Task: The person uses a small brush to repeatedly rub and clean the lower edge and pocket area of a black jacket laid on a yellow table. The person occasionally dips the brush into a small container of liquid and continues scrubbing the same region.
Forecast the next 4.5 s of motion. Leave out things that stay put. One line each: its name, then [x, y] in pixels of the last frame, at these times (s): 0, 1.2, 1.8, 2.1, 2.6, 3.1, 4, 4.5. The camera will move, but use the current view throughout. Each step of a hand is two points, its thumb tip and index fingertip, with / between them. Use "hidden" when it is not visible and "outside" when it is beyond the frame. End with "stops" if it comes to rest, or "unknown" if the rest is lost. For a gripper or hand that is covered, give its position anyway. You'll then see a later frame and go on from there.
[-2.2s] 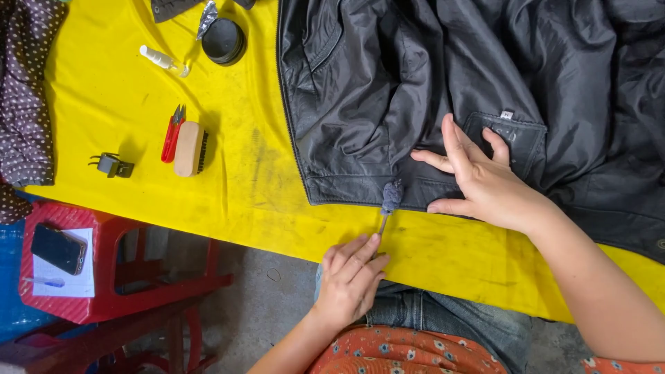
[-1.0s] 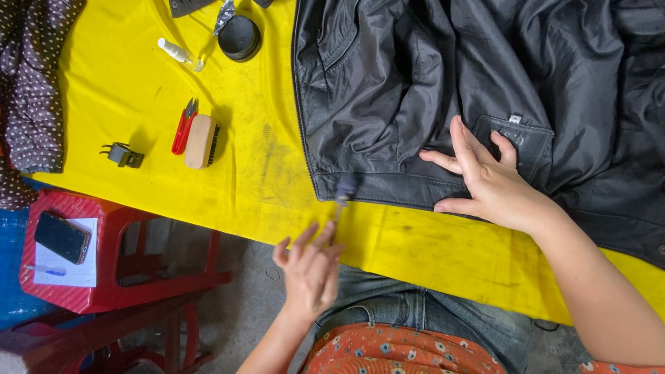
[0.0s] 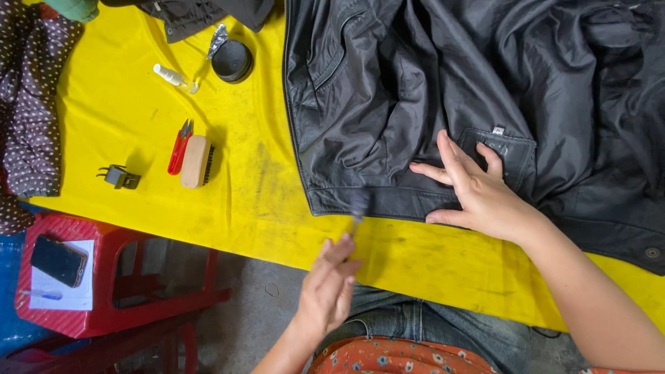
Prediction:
thin stick brush with a blue-gray cloth tip: [354, 228] [400, 211] [412, 219] [422, 231] [394, 216] [371, 231] [338, 231] [444, 232]
left hand: [350, 278]/[359, 260] [389, 245]/[397, 237] [407, 247]/[407, 239] [419, 265]/[421, 259] [385, 253]/[387, 240] [369, 274]/[376, 256] [341, 266]/[344, 248] [450, 273]/[455, 256]
right hand: [429, 220]/[442, 133] [439, 224]/[451, 135] [457, 225]/[456, 138] [456, 225]/[456, 137] [457, 226]/[458, 137] [458, 227]/[461, 134] [462, 197]/[458, 134] [471, 177]/[459, 133]

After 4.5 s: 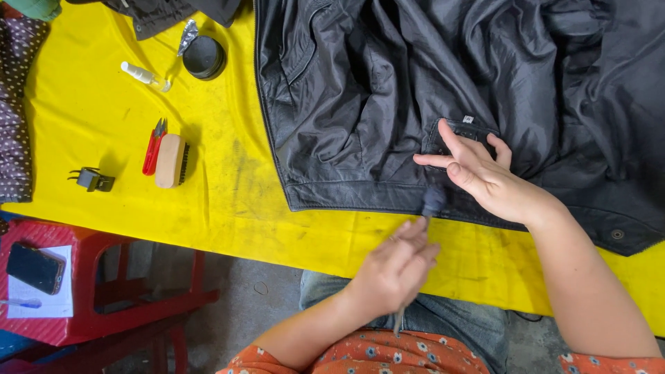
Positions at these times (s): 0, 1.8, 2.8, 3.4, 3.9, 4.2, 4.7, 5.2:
thin stick brush with a blue-gray cloth tip: [425, 223] [408, 207] [436, 199] [429, 201] [418, 220] [433, 200] [407, 210] [419, 213]
left hand: [432, 264]/[436, 246] [403, 252]/[404, 236] [436, 238]/[433, 237] [425, 223]/[429, 223] [416, 255]/[414, 251] [423, 227]/[432, 223] [409, 247]/[410, 244] [428, 253]/[427, 246]
right hand: [450, 168]/[438, 124] [400, 288]/[385, 257] [424, 160]/[447, 90] [425, 161]/[446, 92] [425, 161]/[443, 94] [426, 156]/[446, 91] [425, 160]/[444, 96] [423, 160]/[441, 97]

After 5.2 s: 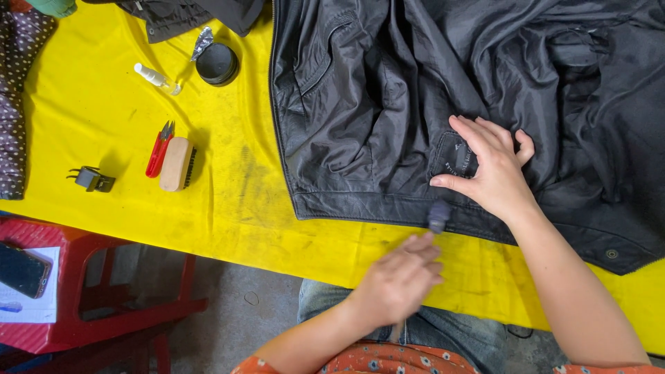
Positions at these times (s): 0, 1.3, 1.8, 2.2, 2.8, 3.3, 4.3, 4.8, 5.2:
thin stick brush with a blue-gray cloth tip: [429, 238] [437, 235] [452, 241] [420, 238] [390, 241] [326, 233] [392, 228] [403, 235] [321, 225]
left hand: [438, 279]/[436, 271] [438, 274]/[441, 266] [454, 279]/[457, 268] [422, 274]/[427, 266] [391, 281]/[395, 272] [330, 262]/[339, 250] [401, 261]/[415, 242] [414, 271]/[417, 270] [336, 254]/[338, 251]
right hand: [431, 183]/[450, 123] [436, 183]/[456, 124] [436, 181]/[456, 125] [435, 182]/[454, 125] [435, 182]/[453, 123] [434, 180]/[451, 124] [398, 162]/[413, 127] [394, 163]/[412, 127] [401, 155]/[409, 136]

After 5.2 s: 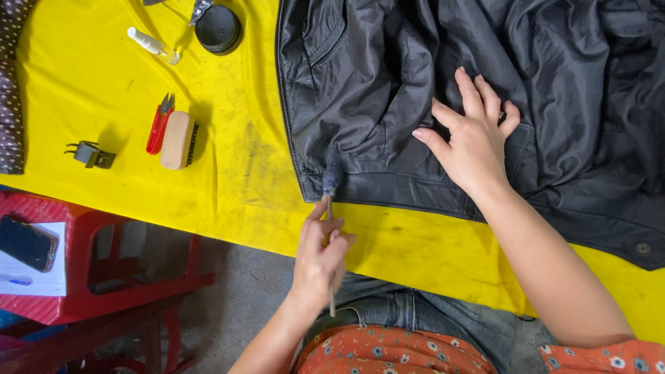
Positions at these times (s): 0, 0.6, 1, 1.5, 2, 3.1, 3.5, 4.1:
thin stick brush with a blue-gray cloth tip: [329, 206] [323, 209] [372, 221] [348, 215] [306, 209] [318, 213] [301, 208] [306, 211]
left hand: [345, 237]/[347, 234] [335, 241]/[344, 237] [380, 250]/[389, 250] [365, 248]/[379, 245] [330, 240]/[335, 240] [344, 255]/[337, 252] [319, 235]/[332, 228] [319, 245]/[334, 234]
right hand: [418, 132]/[427, 111] [421, 127]/[445, 70] [364, 138]/[393, 75] [364, 140]/[392, 76] [342, 134]/[355, 67] [350, 130]/[362, 69] stops

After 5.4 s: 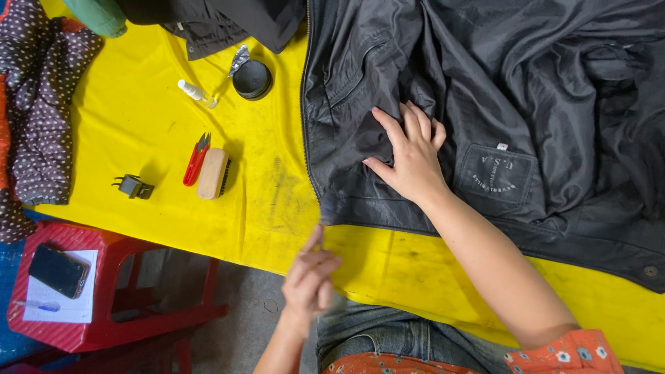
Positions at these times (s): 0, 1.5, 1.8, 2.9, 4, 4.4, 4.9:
thin stick brush with a blue-gray cloth tip: [323, 235] [233, 112] [327, 243] [331, 238] [376, 241] [391, 258] [302, 246]
left hand: [322, 266]/[334, 257] [242, 145]/[249, 144] [342, 283]/[347, 280] [334, 261]/[346, 250] [380, 270]/[390, 257] [392, 286]/[395, 268] [306, 295]/[322, 255]

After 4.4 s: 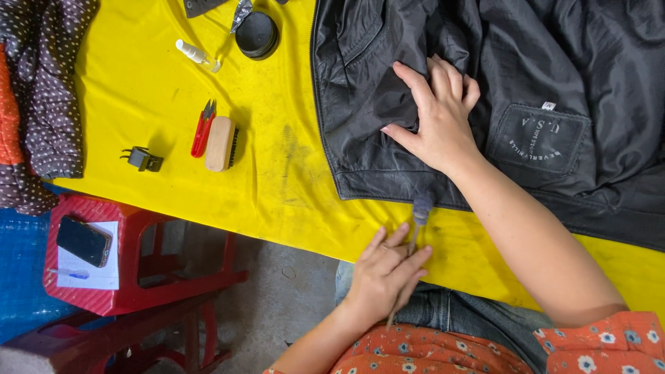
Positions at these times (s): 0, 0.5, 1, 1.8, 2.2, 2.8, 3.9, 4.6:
thin stick brush with a blue-gray cloth tip: [416, 235] [316, 222] [317, 194] [319, 181] [317, 192] [318, 193] [325, 182] [338, 175]
left hand: [416, 264]/[420, 246] [321, 275]/[338, 232] [296, 208]/[315, 191] [301, 192]/[319, 176] [304, 195]/[321, 188] [299, 198]/[317, 186] [309, 183]/[330, 185] [326, 178]/[341, 178]

